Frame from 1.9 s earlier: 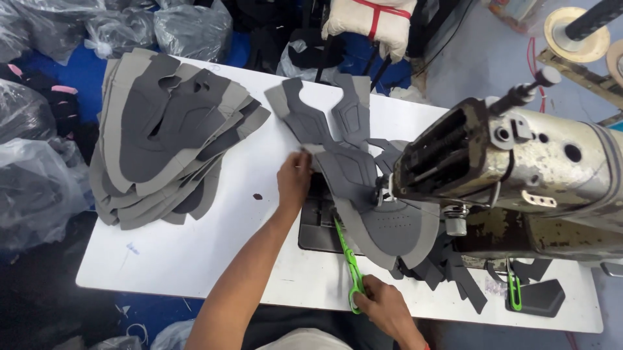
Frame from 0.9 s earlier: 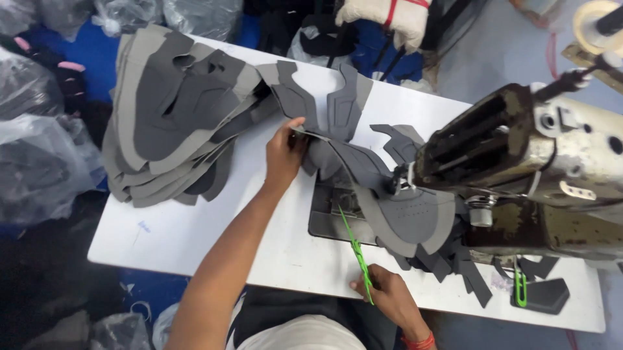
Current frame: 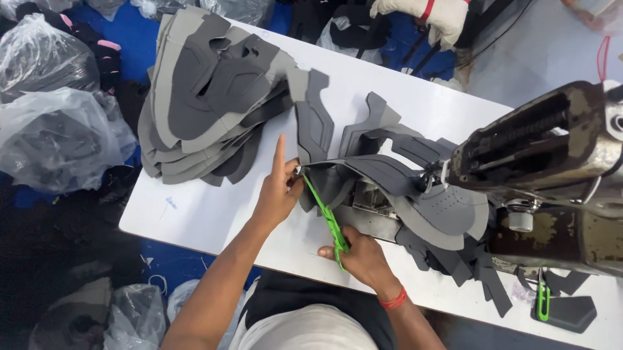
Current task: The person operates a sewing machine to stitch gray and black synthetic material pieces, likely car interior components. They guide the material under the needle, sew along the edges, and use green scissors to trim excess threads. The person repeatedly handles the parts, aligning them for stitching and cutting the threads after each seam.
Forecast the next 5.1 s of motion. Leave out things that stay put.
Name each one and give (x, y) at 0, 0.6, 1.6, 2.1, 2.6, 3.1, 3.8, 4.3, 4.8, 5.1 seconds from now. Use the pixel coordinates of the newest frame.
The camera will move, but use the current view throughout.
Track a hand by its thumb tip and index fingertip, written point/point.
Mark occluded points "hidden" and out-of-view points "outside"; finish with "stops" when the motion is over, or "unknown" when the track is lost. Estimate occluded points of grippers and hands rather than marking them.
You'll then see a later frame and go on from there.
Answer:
green scissors: (330, 220) (355, 240) (378, 242) stops
gray and black shoe upper: (423, 194) (415, 197) (396, 183) (395, 168) (383, 152) (401, 137) (391, 134) (393, 172) stops
gray and black shoe upper: (329, 148) (352, 116) stops
left hand: (300, 182)/(277, 136) (297, 166)/(295, 158) (412, 195)/(410, 194) (414, 180)/(413, 178) (393, 177)/(394, 180) (404, 174)/(402, 189) (403, 178)/(398, 188) (388, 195)/(387, 212) (351, 267)/(345, 264) (353, 261)/(345, 259)
right hand: (318, 251)/(344, 251) (365, 263)/(379, 253) (450, 230)/(470, 208) (458, 207)/(456, 205) (471, 190)/(463, 173) (472, 175)/(456, 161) (458, 189)/(448, 187) (458, 273)/(445, 270) (481, 184)/(482, 169) (474, 171)/(473, 156)

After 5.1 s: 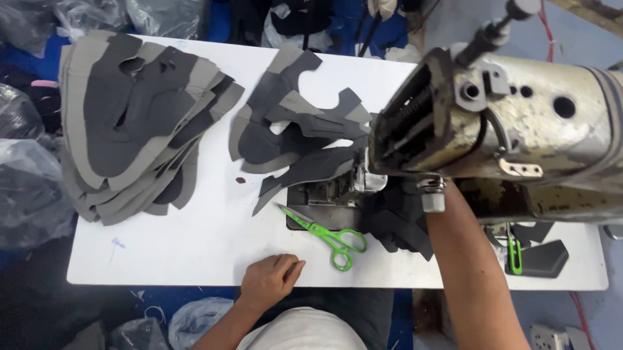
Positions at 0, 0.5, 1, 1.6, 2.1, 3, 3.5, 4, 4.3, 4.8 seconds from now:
gray and black shoe upper: (128, 109) (128, 109) (128, 109) (128, 109) (128, 109) (120, 111) (194, 234) (363, 259) (353, 256) (329, 257)
black angled fabric strip: hidden hidden hidden hidden hidden (341, 281) (257, 317) (420, 291) (427, 256) (321, 279)
left hand: (301, 262)/(293, 263) (297, 261)/(289, 262) (298, 264)/(290, 264) (299, 264)/(290, 266) (298, 265)/(290, 266) (102, 118)/(64, 110) (152, 280)/(141, 259) (312, 278)/(316, 269) (319, 271)/(322, 261) (301, 270)/(309, 249)
right hand: (416, 141)/(412, 125) (417, 143)/(412, 129) (429, 179)/(426, 159) (387, 108)/(390, 101) (430, 131)/(439, 112) (367, 302)/(360, 293) outside/(254, 311) (387, 300)/(387, 298) (427, 274)/(425, 265) (344, 295)/(342, 278)

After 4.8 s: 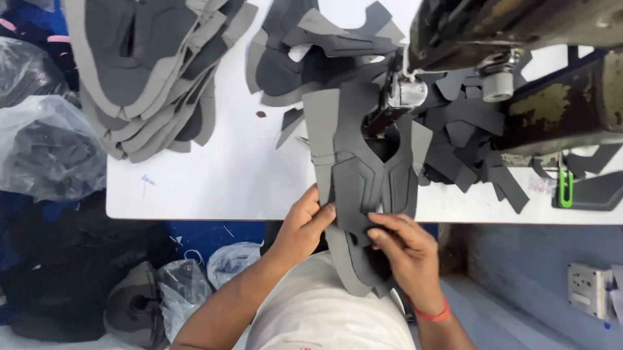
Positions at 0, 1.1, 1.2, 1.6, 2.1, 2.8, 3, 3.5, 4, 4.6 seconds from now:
gray and black shoe upper: (365, 190) (363, 194) (363, 191) (359, 186) (361, 187) (374, 190) (383, 185) (385, 177) stops
black angled fabric strip: (355, 216) (338, 209) (333, 200) (329, 193) (330, 194) (323, 191) (323, 185) stops
left hand: (335, 206)/(342, 186) (342, 226)/(346, 198) (343, 220)/(343, 192) (338, 211)/(335, 188) (339, 213)/(337, 190) (351, 219)/(350, 213) (352, 212)/(349, 201) (350, 207)/(347, 194) (352, 206)/(348, 194) (355, 209)/(353, 200)
right hand: (380, 231)/(379, 214) (399, 210)/(391, 191) (390, 216)/(378, 200) (381, 219)/(372, 204) (373, 227)/(372, 204) (440, 209)/(450, 187) (419, 221)/(410, 202) (418, 211)/(411, 195) (419, 209)/(414, 190) (419, 205)/(431, 174)

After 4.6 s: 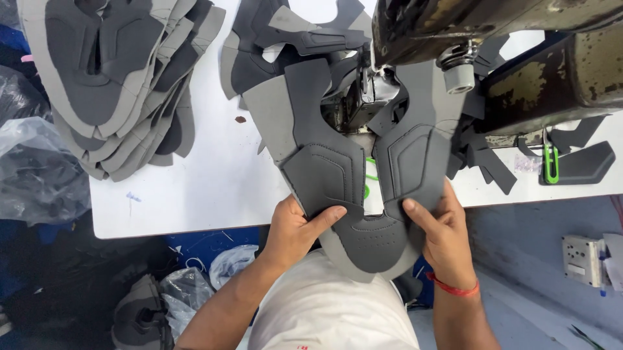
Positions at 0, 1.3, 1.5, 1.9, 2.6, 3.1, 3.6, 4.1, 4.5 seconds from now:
gray and black shoe upper: (368, 180) (402, 198) (406, 198) (408, 200) (405, 199) (399, 200) (389, 192) (382, 184) (375, 168)
black angled fabric strip: (310, 187) (377, 209) (381, 207) (383, 204) (384, 214) (376, 210) (365, 205) (357, 198) (352, 179)
left hand: (342, 212)/(340, 202) (393, 220)/(373, 198) (403, 219)/(377, 195) (399, 216)/(380, 204) (395, 204)/(375, 205) (380, 192)/(362, 203) (366, 179)/(364, 180) (361, 167)/(362, 167) (358, 142)/(357, 148)
right hand: (408, 202)/(419, 170) (407, 250)/(416, 240) (410, 251)/(421, 242) (414, 253)/(425, 244) (411, 254)/(422, 243) (408, 249)/(418, 239) (400, 242)/(410, 230) (393, 236)/(402, 225) (384, 216)/(396, 206)

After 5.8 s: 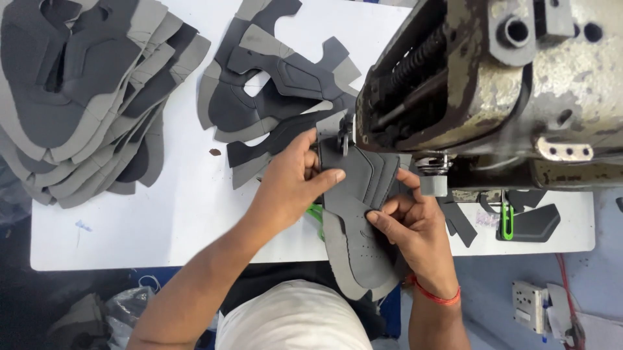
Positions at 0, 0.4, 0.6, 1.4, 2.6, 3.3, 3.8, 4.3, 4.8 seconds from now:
gray and black shoe upper: (360, 199) (360, 196) (358, 191) (338, 178) (329, 173) (329, 169) (357, 170) (355, 173) (354, 162)
black angled fabric strip: (339, 185) (339, 182) (336, 174) (338, 153) hidden hidden hidden hidden hidden
left hand: (342, 174)/(321, 138) (336, 205)/(323, 155) (334, 193)/(321, 148) (329, 144)/(334, 106) (334, 166)/(338, 106) (332, 141)/(354, 96) (336, 138)/(347, 91) (332, 133)/(335, 108) (331, 151)/(322, 128)
right hand: (375, 216)/(395, 171) (376, 213)/(389, 180) (373, 203)/(381, 181) (356, 178)/(373, 164) (378, 157)/(378, 155) (367, 208)/(361, 214) (378, 200)/(358, 197) (390, 196)/(378, 200) (382, 191)/(386, 184)

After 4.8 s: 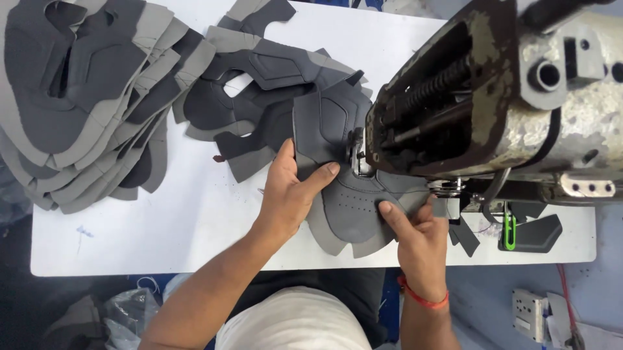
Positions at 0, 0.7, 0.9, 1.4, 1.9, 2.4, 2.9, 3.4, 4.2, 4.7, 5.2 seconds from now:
green scissors: (336, 237) (336, 237) (336, 237) (336, 237) (315, 253) (293, 248) (280, 228) (319, 235) (334, 228) stops
gray and black shoe upper: (263, 126) (263, 126) (263, 126) (263, 126) (249, 116) (205, 135) (203, 132) (224, 101) (240, 90) stops
gray and black shoe upper: (358, 175) (357, 162) (355, 160) (360, 162) (360, 162) (360, 162) (360, 162) (360, 162) (356, 169) (327, 153) (314, 144)
left hand: (336, 165)/(328, 141) (342, 167)/(321, 147) (341, 165)/(319, 144) (292, 156)/(276, 129) (292, 147)/(300, 133) (240, 169)/(245, 165) (232, 168)/(239, 162) (226, 65)/(216, 44) (304, 126)/(322, 141) (337, 172)/(337, 166) (337, 171)/(338, 167)
right hand: (385, 204)/(389, 197) (400, 179)/(407, 178) (397, 181)/(406, 171) (363, 233)/(363, 224) (336, 270)/(345, 266) (312, 268)/(339, 257) (292, 246)/(326, 242) (330, 254)/(348, 246) (378, 235)/(396, 221) (382, 204)/(392, 178) (397, 182)/(401, 176)

